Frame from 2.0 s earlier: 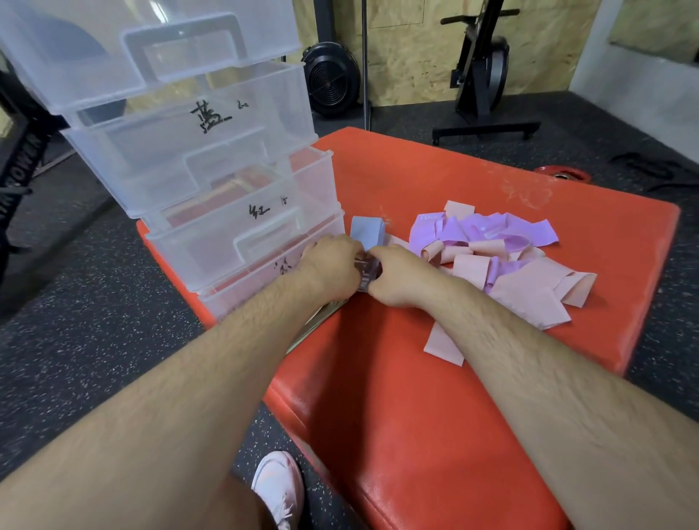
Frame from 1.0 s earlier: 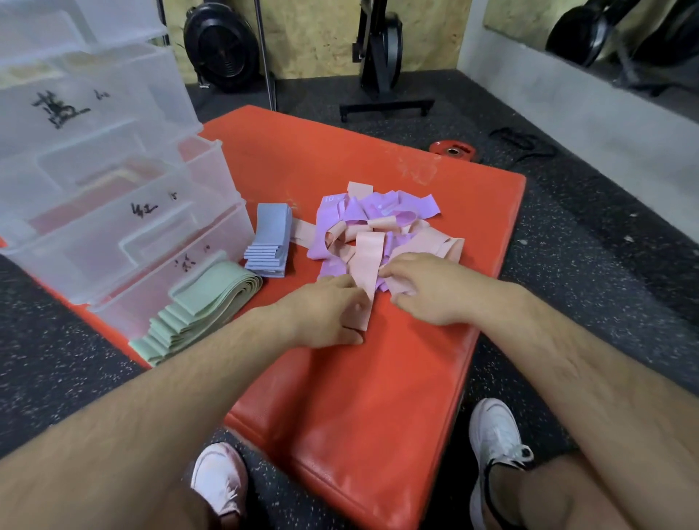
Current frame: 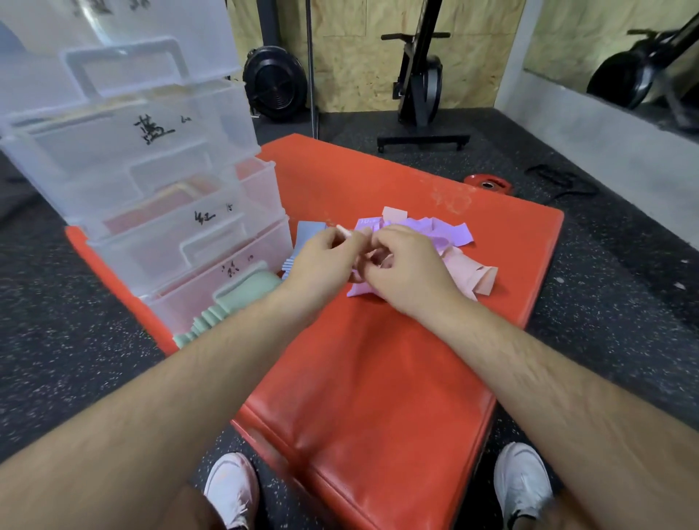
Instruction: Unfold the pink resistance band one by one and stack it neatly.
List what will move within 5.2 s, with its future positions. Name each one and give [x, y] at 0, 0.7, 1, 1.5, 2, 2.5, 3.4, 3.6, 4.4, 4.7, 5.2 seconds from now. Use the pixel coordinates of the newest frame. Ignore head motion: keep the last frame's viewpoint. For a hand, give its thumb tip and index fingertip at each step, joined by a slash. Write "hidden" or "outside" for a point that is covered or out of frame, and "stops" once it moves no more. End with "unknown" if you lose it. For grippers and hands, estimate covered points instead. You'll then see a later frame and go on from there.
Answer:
pink resistance band: [366, 257] [328, 252] [322, 245] [374, 304] [379, 346] [385, 351] stops
pink resistance band: [461, 271] [461, 271] [461, 271] [461, 271] [461, 271] [461, 271] [446, 289] [441, 295] [385, 304] [370, 290] [370, 279]
left hand: [366, 231]/[364, 251] [303, 235]/[310, 237] [264, 224]/[268, 225] [285, 297]/[285, 300] [299, 346]/[292, 334] [351, 328]/[352, 322] [436, 308]/[432, 284] [441, 266]/[442, 270] [357, 271]/[346, 270] [331, 266]/[325, 270] [304, 263]/[298, 268]
right hand: [362, 262]/[365, 262] [342, 264]/[348, 264] [387, 266]/[395, 266] [470, 311]/[467, 307] [472, 356]/[467, 349] [454, 326]/[446, 322] [472, 294]/[479, 296] [451, 280]/[451, 285] [358, 276]/[367, 284] [385, 296]/[397, 291] [437, 276]/[441, 276]

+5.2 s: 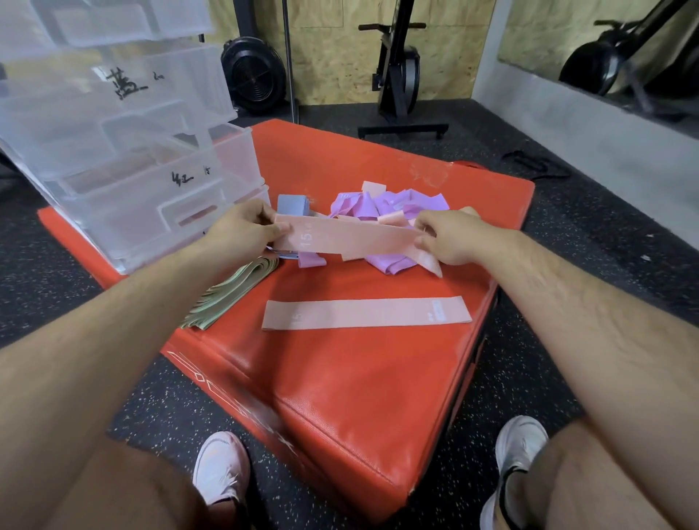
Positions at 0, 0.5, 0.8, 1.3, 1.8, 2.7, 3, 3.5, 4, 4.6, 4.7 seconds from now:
pink resistance band: [349, 237] [360, 264] [362, 307] [367, 311] [377, 310] [366, 312] stops
pink resistance band: hidden hidden [438, 252] [438, 252] [438, 252] [424, 232] [392, 210] [352, 209] [361, 216] [356, 233] [356, 235]
left hand: [284, 224]/[278, 228] [273, 262]/[265, 264] [276, 304]/[272, 297] [299, 331]/[303, 302] [317, 325]/[318, 304] [413, 232]/[412, 206] [379, 159]/[379, 182] [342, 214]/[343, 186] [342, 222]/[348, 185] [351, 199]/[336, 209] [352, 180]/[344, 208]
right hand: [414, 236]/[419, 237] [450, 256]/[439, 245] [450, 304]/[441, 290] [455, 324]/[438, 300] [442, 316]/[434, 301] [430, 223]/[417, 222] [417, 204]/[399, 200] [382, 216]/[376, 227] [381, 203]/[384, 180] [376, 206]/[379, 191] [370, 205]/[374, 193]

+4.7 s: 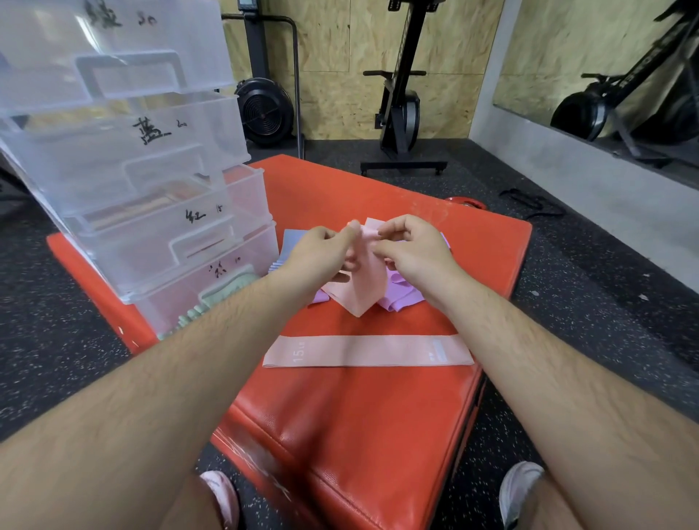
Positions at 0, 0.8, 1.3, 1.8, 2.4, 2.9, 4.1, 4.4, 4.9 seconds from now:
pink resistance band: [362, 275] [331, 280] [310, 265] [341, 282] [366, 342] [373, 345] [368, 352] stops
pink resistance band: [356, 284] [356, 284] [356, 284] [356, 284] [356, 284] [356, 284] [354, 265] [357, 254] [346, 232]
left hand: [358, 222]/[350, 247] [309, 244]/[321, 245] [266, 242]/[276, 242] [258, 269]/[262, 273] [285, 333]/[282, 327] [307, 376]/[311, 344] [349, 285]/[350, 285] [350, 250]/[352, 247] [351, 230]/[339, 227]
right hand: [375, 246]/[379, 234] [316, 253]/[314, 249] [340, 272]/[348, 271] [417, 278]/[430, 286] [462, 336]/[448, 332] [452, 363]/[427, 332] [390, 284]/[376, 291] [362, 272]/[358, 245] [360, 229]/[362, 235]

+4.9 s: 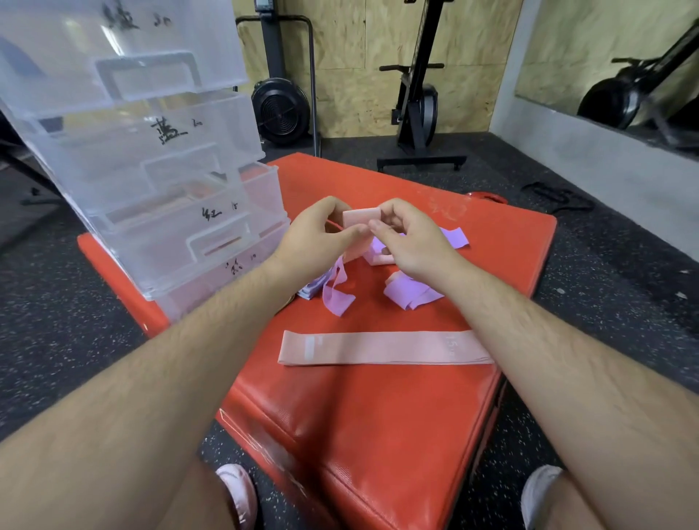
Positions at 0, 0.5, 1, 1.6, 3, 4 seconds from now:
pink resistance band: [359, 227] [363, 249] [379, 247] [408, 215] [374, 251] [384, 346]
stack of blue resistance bands: [311, 287] [337, 251] [338, 244] [334, 247] [313, 271] [313, 271]
left hand: [365, 225]/[353, 223] [336, 266]/[346, 260] [338, 277]/[343, 279] [332, 269]/[338, 269] [293, 230]/[287, 232] [315, 355]/[314, 332]
right hand: [374, 224]/[376, 230] [370, 235]/[376, 241] [381, 234]/[382, 239] [417, 197]/[414, 198] [458, 263]/[459, 264] [463, 366]/[453, 342]

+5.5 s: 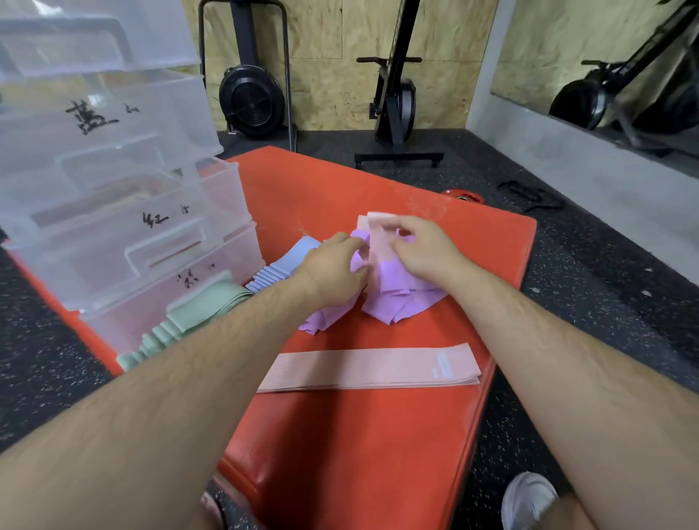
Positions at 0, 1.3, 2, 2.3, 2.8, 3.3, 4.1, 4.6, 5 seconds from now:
pink resistance band: [379, 240] [382, 255] [377, 256] [358, 264] [329, 233] [349, 277] [359, 367] [368, 367] [359, 368]
left hand: [367, 267]/[364, 250] [367, 233]/[362, 225] [360, 212]/[356, 214] [355, 224]/[349, 226] [253, 190]/[253, 196] [249, 261]/[247, 260] [265, 360]/[259, 342] [293, 395]/[304, 365] [355, 323]/[353, 293]
right hand: [398, 242]/[375, 226] [400, 227]/[399, 243] [374, 227]/[380, 197] [356, 241]/[353, 243] [404, 266]/[405, 266] [452, 276]/[450, 265] [455, 356]/[449, 355] [440, 388]/[425, 355] [390, 293]/[380, 284]

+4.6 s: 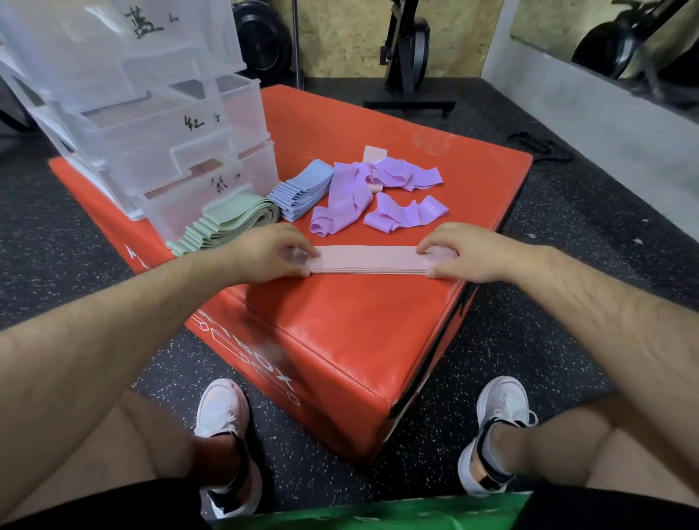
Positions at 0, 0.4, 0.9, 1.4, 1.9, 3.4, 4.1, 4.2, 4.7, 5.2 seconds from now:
pink resistance band: [375, 155] [375, 155] [375, 155] [374, 167] [385, 150] [382, 124] [365, 201] [363, 200] [361, 199] [342, 189]
bunch of purple resistance bands: [374, 196] [374, 196] [370, 172] [365, 171] [367, 174] [393, 200] stops
left hand: [308, 277]/[316, 256] [359, 221]/[358, 198] [362, 191]/[363, 190] [354, 195]/[360, 193] [358, 169]/[350, 151] [366, 112]/[363, 38] [362, 126]/[367, 143] [356, 105]/[363, 142] [346, 134]/[338, 143] [283, 143]/[281, 152]
right hand: [427, 275]/[417, 253] [390, 197]/[381, 193] [380, 191]/[379, 204] [382, 195]/[383, 206] [409, 138]/[390, 135] [421, 61]/[420, 53] [377, 158]/[366, 146] [384, 156]/[368, 153] [346, 149]/[352, 160] [386, 227]/[380, 205]

